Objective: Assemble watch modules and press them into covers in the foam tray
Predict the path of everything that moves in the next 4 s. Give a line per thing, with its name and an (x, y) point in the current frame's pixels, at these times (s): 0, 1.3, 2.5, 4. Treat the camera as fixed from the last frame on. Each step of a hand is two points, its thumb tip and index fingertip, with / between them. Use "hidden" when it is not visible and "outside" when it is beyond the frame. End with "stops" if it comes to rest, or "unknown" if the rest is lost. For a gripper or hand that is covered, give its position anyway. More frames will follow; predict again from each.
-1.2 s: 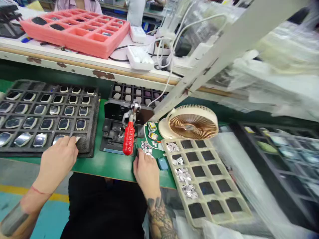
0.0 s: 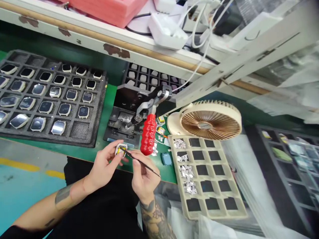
smartwatch module with yellow battery: (121, 150) (125, 148) (126, 154) (129, 156)
black tweezers: (141, 163) (159, 163) (141, 153) (140, 149)
left hand: (123, 154)/(123, 142) (129, 150)/(128, 140) (128, 155)/(128, 151) (131, 158)/(133, 156)
right hand: (134, 160)/(131, 155) (151, 160)/(148, 154) (149, 159)/(143, 150) (174, 156)/(171, 152)

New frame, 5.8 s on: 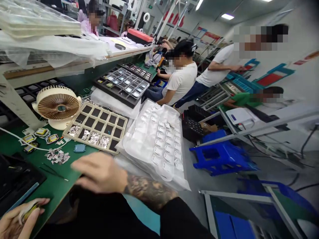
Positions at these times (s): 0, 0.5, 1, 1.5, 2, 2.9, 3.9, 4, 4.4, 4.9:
smartwatch module with yellow battery: hidden hidden hidden (37, 184) (30, 192) (1, 233) (5, 190) (9, 189) hidden hidden
smartwatch with cream back cover: hidden hidden hidden hidden hidden hidden (28, 185) (31, 182) outside outside
cream watch back cover: hidden (165, 126) (127, 132) (31, 196) (29, 191) outside hidden hidden hidden hidden
right hand: (77, 182)/(72, 168) (162, 118)/(166, 116) (131, 133)/(128, 127) (42, 194)/(25, 197) (37, 188)/(30, 183) unknown

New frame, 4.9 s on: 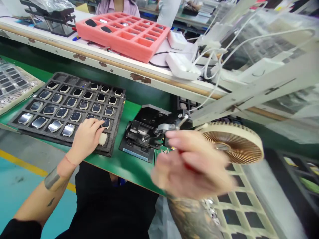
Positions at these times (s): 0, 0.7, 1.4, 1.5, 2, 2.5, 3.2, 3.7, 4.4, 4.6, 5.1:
smartwatch module with yellow battery: (106, 123) (107, 124) (138, 162) (139, 161) (141, 165) (141, 165) (140, 164) (141, 165) (140, 165) (137, 163) (138, 166)
black tweezers: hidden (155, 159) (170, 181) (176, 194) (145, 179) (141, 179) (145, 178) (148, 178) (148, 178) (179, 190) (162, 183)
red toggle press lever: (203, 121) (169, 149) stops
left hand: (104, 129)/(105, 123) (109, 130)/(108, 126) (141, 164)/(140, 154) (142, 164)/(140, 154) (141, 163)/(142, 157) (142, 165)/(143, 158) (142, 165)/(139, 158) (143, 169)/(143, 161) (143, 169)/(142, 160) (142, 164)/(140, 162) (142, 167)/(142, 166)

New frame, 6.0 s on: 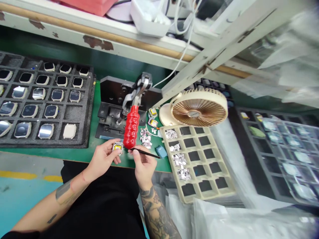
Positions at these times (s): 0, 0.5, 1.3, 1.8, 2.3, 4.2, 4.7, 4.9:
smartwatch module with yellow battery: (118, 148) (115, 141) (119, 151) (129, 151) (131, 153) hidden (124, 150) (117, 150)
cream watch back cover: hidden hidden hidden hidden hidden outside (143, 164) (119, 150)
black tweezers: (145, 153) (163, 154) (141, 147) (135, 148) stops
left hand: (121, 149)/(121, 141) (118, 143)/(118, 136) (122, 154)/(119, 151) (130, 155)/(130, 149) (131, 155)/(133, 154) unknown
right hand: (135, 150)/(134, 148) (159, 155)/(156, 156) (141, 148)/(134, 140) (175, 149)/(171, 149) (163, 148)/(161, 146) outside (145, 171)/(146, 163) (122, 156)/(120, 148)

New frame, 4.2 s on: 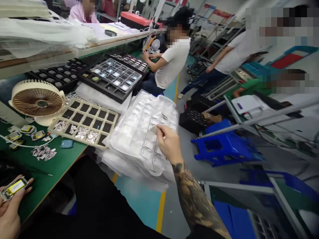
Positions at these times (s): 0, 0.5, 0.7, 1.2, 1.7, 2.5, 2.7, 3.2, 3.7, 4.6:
smartwatch module with yellow battery: hidden hidden hidden hidden hidden hidden (6, 183) (7, 179) outside outside
smartwatch module with yellow battery: hidden (12, 190) outside outside (2, 213) outside outside outside hidden hidden
cream watch back cover: hidden hidden hidden hidden hidden hidden (5, 182) (7, 178) outside outside
cream watch back cover: (155, 129) (16, 182) outside outside (0, 212) outside outside hidden hidden hidden
right hand: (158, 131)/(153, 128) (30, 180)/(11, 180) outside outside outside outside (14, 180)/outside (20, 176)/outside unknown

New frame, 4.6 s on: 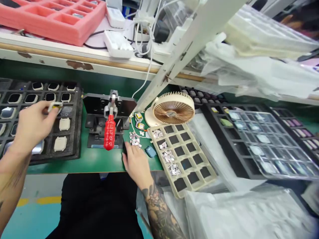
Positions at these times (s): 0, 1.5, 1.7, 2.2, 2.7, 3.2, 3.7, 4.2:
smartwatch module with yellow battery: (55, 107) (109, 151) (109, 151) (107, 148) (110, 151) stops
black tweezers: (125, 149) (132, 154) (132, 149) (135, 152) (165, 119) (130, 150) stops
left hand: (58, 109)/(57, 110) (111, 152)/(112, 143) (111, 153)/(112, 144) (106, 149)/(108, 140) (109, 151)/(109, 143) (110, 153)/(109, 142) (112, 155)/(110, 143) (112, 155)/(110, 144)
right hand: (127, 152)/(124, 143) (121, 152)/(120, 149) (122, 150)/(120, 148) (125, 151)/(124, 148) (151, 122)/(149, 123) (132, 150)/(125, 145) (174, 154)/(174, 148) (171, 155)/(170, 148)

